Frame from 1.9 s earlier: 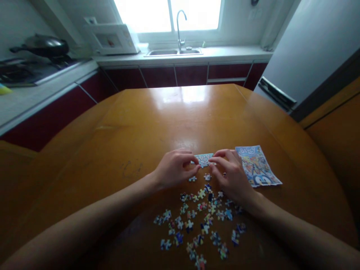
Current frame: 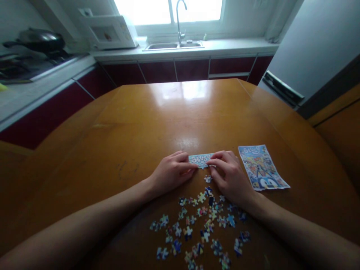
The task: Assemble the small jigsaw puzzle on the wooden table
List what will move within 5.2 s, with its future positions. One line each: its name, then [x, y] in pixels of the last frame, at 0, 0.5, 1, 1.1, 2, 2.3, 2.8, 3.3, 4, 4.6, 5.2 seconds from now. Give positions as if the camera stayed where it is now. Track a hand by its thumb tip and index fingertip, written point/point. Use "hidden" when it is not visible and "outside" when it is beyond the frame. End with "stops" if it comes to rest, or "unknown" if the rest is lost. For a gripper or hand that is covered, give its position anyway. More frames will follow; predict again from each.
left hand: [195, 169]/[199, 170] [193, 168]/[197, 169] [187, 162]/[191, 166] [186, 160]/[190, 164] [186, 167]/[197, 167] [183, 164]/[194, 165] [180, 157]/[186, 163] [183, 159]/[190, 165] [180, 157]/[187, 162] [177, 157]/[186, 161] [178, 154]/[188, 152]
right hand: [213, 168]/[207, 166] [213, 168]/[207, 167] [213, 167]/[207, 166] [213, 167]/[207, 166] [203, 180]/[197, 166] [201, 185]/[197, 167] [200, 189]/[199, 170] [199, 190]/[198, 170] [224, 164]/[213, 162] [234, 147]/[223, 154] [241, 149]/[228, 154]

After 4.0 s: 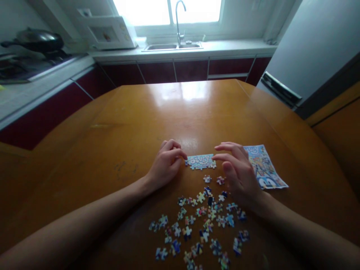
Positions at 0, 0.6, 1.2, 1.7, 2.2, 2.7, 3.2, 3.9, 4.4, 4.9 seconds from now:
left hand: [179, 157]/[187, 162] [177, 157]/[185, 161] [177, 154]/[188, 152] [184, 171]/[193, 174] [193, 188]/[206, 186] [196, 192]/[210, 186] [196, 194]/[210, 188] [194, 186]/[201, 186] [193, 184]/[199, 186] [192, 183]/[197, 186]
right hand: [223, 164]/[213, 162] [233, 147]/[222, 154] [239, 149]/[227, 153] [233, 159]/[225, 159] [236, 160]/[228, 163] [238, 162]/[230, 166] [238, 165]/[230, 168] [236, 173]/[231, 175] [221, 201]/[223, 206] [234, 173]/[235, 177]

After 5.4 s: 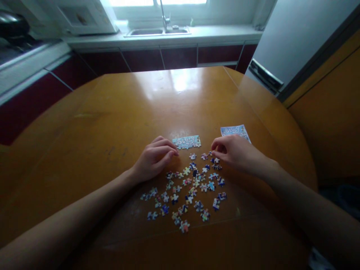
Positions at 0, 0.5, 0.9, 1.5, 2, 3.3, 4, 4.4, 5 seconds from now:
blue patterned jigsaw piece: [154, 192] [154, 192] [154, 192] [154, 192] [154, 192] [154, 192] [153, 194] [154, 189] [169, 147]
left hand: [174, 153]/[179, 158] [173, 152]/[177, 156] [172, 149]/[176, 155] [172, 149]/[176, 155] [172, 149]/[176, 156] [172, 151]/[172, 160] [154, 194]/[157, 195] [151, 189]/[152, 193] [169, 153]/[168, 149]
right hand: [212, 153]/[213, 156] [211, 155]/[211, 158] [208, 156]/[210, 158] [188, 222]/[189, 225] [184, 235]/[172, 233] [203, 151]/[197, 151] [201, 153]/[197, 154] [195, 162]/[190, 165] [195, 163]/[189, 166]

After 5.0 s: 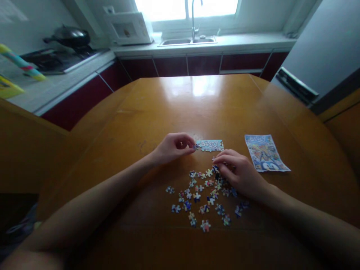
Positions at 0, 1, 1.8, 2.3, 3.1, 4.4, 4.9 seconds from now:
left hand: [196, 152]/[194, 148] [199, 151]/[199, 147] [199, 152]/[202, 151] [196, 148]/[201, 146] [196, 151]/[203, 148] [197, 151]/[203, 148] [193, 146]/[197, 145]
right hand: [220, 165]/[214, 167] [221, 160]/[215, 162] [224, 157]/[217, 158] [224, 155]/[218, 156] [226, 151]/[219, 147] [218, 159]/[217, 149] [218, 159]/[217, 148]

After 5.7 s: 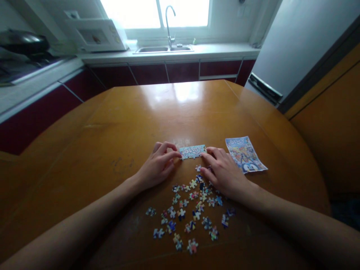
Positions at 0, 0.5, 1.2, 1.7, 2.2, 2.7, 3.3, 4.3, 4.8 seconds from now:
right hand: [202, 168]/[201, 156] [221, 149]/[213, 146] [211, 172]/[205, 171] [214, 171]/[210, 173] [215, 172]/[210, 175] [221, 162]/[214, 166] [220, 165]/[215, 169] [220, 160]/[215, 164] [225, 156]/[222, 159]

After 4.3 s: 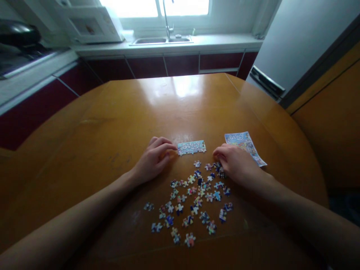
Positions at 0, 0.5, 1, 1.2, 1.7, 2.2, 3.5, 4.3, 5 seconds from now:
left hand: [172, 152]/[177, 152] [172, 157]/[181, 157] [182, 182]/[195, 165] [181, 183]/[196, 164] [182, 184]/[197, 166] [182, 188]/[198, 173] [181, 186]/[198, 170] [182, 175]/[195, 167] [182, 174]/[195, 167]
right hand: [218, 156]/[214, 160] [224, 152]/[221, 155] [225, 153]/[225, 161] [225, 154]/[224, 161] [225, 156]/[224, 162] [226, 156]/[223, 161] [224, 160]/[217, 164] [221, 158]/[218, 163] [221, 158]/[218, 163]

